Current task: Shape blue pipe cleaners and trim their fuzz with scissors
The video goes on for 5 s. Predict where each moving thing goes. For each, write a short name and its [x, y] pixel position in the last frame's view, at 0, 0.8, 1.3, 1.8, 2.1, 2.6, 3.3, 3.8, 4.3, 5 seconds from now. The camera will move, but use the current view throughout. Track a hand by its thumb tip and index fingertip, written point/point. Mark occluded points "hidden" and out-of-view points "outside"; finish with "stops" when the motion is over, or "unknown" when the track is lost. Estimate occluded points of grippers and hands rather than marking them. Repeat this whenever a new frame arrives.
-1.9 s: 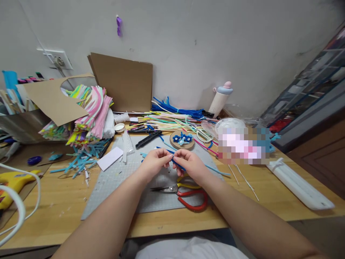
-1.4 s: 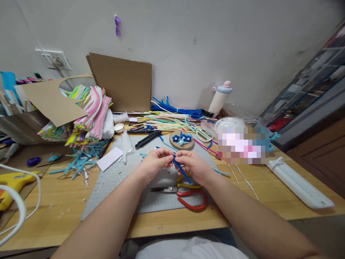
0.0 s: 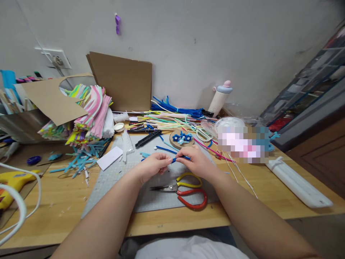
short dark blue pipe cleaner: [177, 159] [182, 146] [176, 155] [179, 163] [178, 163] [179, 160] [179, 161] [173, 154] [173, 154] [178, 158]
left hand: [177, 159]/[170, 166] [170, 150]/[171, 146] [174, 155]/[173, 153] [177, 159]/[173, 161] [178, 158]/[176, 160] [176, 157]/[174, 159] [174, 155]/[172, 155] [167, 151]/[166, 151] [169, 152]/[167, 152] [175, 154]/[173, 158]
right hand: [176, 160]/[177, 161] [185, 146]/[186, 152] [177, 157]/[180, 162] [175, 161]/[176, 162] [175, 158]/[177, 160] [175, 156]/[177, 158] [177, 159]/[178, 162] stops

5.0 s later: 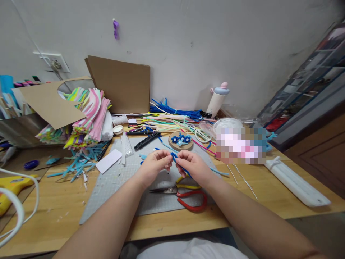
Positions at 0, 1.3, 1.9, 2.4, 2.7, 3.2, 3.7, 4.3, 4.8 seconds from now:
short dark blue pipe cleaner: [176, 160] [173, 156] [150, 155] [152, 161] stops
left hand: [174, 156]/[172, 160] [172, 156]/[171, 153] [143, 148]/[140, 152] [135, 144]/[133, 148] [118, 133]/[120, 134] [129, 136]/[130, 137] [156, 146]/[155, 141] [158, 150]/[158, 151] [189, 229]/[190, 195]
right hand: [174, 159]/[178, 163] [173, 160]/[177, 163] [181, 152]/[180, 151] [186, 144]/[190, 153] [186, 153]/[189, 155] [188, 151]/[187, 153] [184, 150]/[178, 150] [180, 155]/[175, 151] [189, 148]/[184, 146]

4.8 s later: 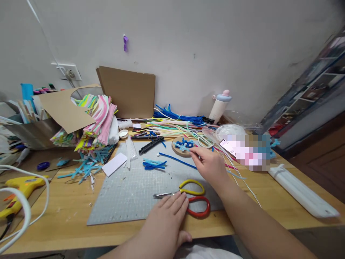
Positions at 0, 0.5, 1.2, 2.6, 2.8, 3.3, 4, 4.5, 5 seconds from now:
long light blue pipe cleaner: hidden [165, 194] [153, 205] [152, 206] [152, 206] [145, 195] [126, 173] [184, 217] [206, 194]
scissors with red and yellow handles: [188, 196] [189, 185] stops
right hand: [192, 153]/[188, 151] [137, 202]/[126, 204] [120, 220]/[111, 224] [118, 221]/[109, 224] [119, 220]/[109, 223] [117, 224]/[116, 226] [96, 231]/[102, 236] [142, 177]/[149, 180] [177, 163]/[177, 160]

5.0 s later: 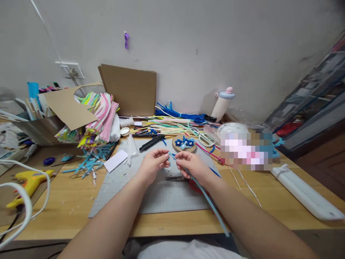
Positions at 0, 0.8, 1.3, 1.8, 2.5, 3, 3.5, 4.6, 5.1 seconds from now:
long light blue pipe cleaner: [202, 191] [199, 196] [194, 197] [193, 195] [197, 195] [197, 197] [197, 197] [197, 197] [201, 197]
left hand: [172, 155]/[169, 153] [172, 156]/[169, 158] [171, 155]/[168, 156] [173, 159]/[169, 156] [172, 155]/[174, 161] [170, 156]/[173, 163] [171, 159]/[171, 162] [177, 163]/[177, 165] [173, 167]/[174, 167]
right hand: [176, 160]/[176, 158] [174, 164]/[173, 162] [174, 163]/[176, 163] [177, 160]/[178, 163] [177, 162]/[179, 164] [176, 164]/[179, 166] [175, 165]/[178, 167] stops

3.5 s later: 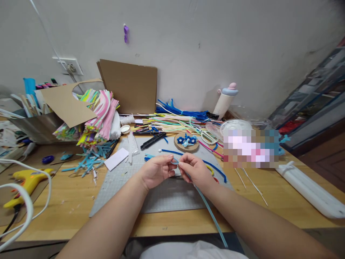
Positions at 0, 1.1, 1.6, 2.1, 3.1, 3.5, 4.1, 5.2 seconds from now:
long light blue pipe cleaner: [202, 196] [202, 196] [206, 196] [209, 196] [203, 199] [202, 188] [188, 143] [178, 164]
left hand: [174, 157]/[174, 160] [181, 161]/[180, 163] [176, 165]/[177, 165] [177, 161]/[175, 163] [179, 163]/[177, 166] [179, 160]/[178, 163] [177, 163]/[177, 161] [183, 167]/[181, 165]
right hand: [178, 163]/[182, 165] [178, 161]/[181, 164] [178, 164]/[180, 167] [178, 163]/[180, 166] [181, 165]/[177, 165] [180, 161]/[177, 160] [180, 160]/[182, 165] [186, 169]/[184, 171]

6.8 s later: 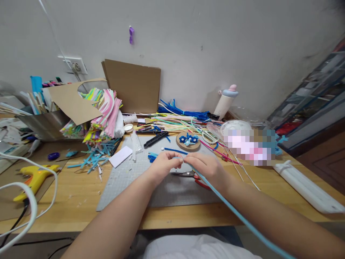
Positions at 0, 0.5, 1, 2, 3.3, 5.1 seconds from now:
long light blue pipe cleaner: [226, 203] [208, 200] [200, 159] [179, 192] [183, 196] [187, 196]
left hand: [185, 162]/[184, 163] [186, 164]/[182, 168] [185, 164]/[186, 164] [173, 189]/[175, 188] [177, 211]/[179, 200] [159, 197]/[164, 188]
right hand: [191, 166]/[182, 164] [190, 167]/[182, 166] [187, 163]/[190, 170] [183, 191]/[181, 194] [191, 197]/[189, 201] [201, 180]/[198, 180]

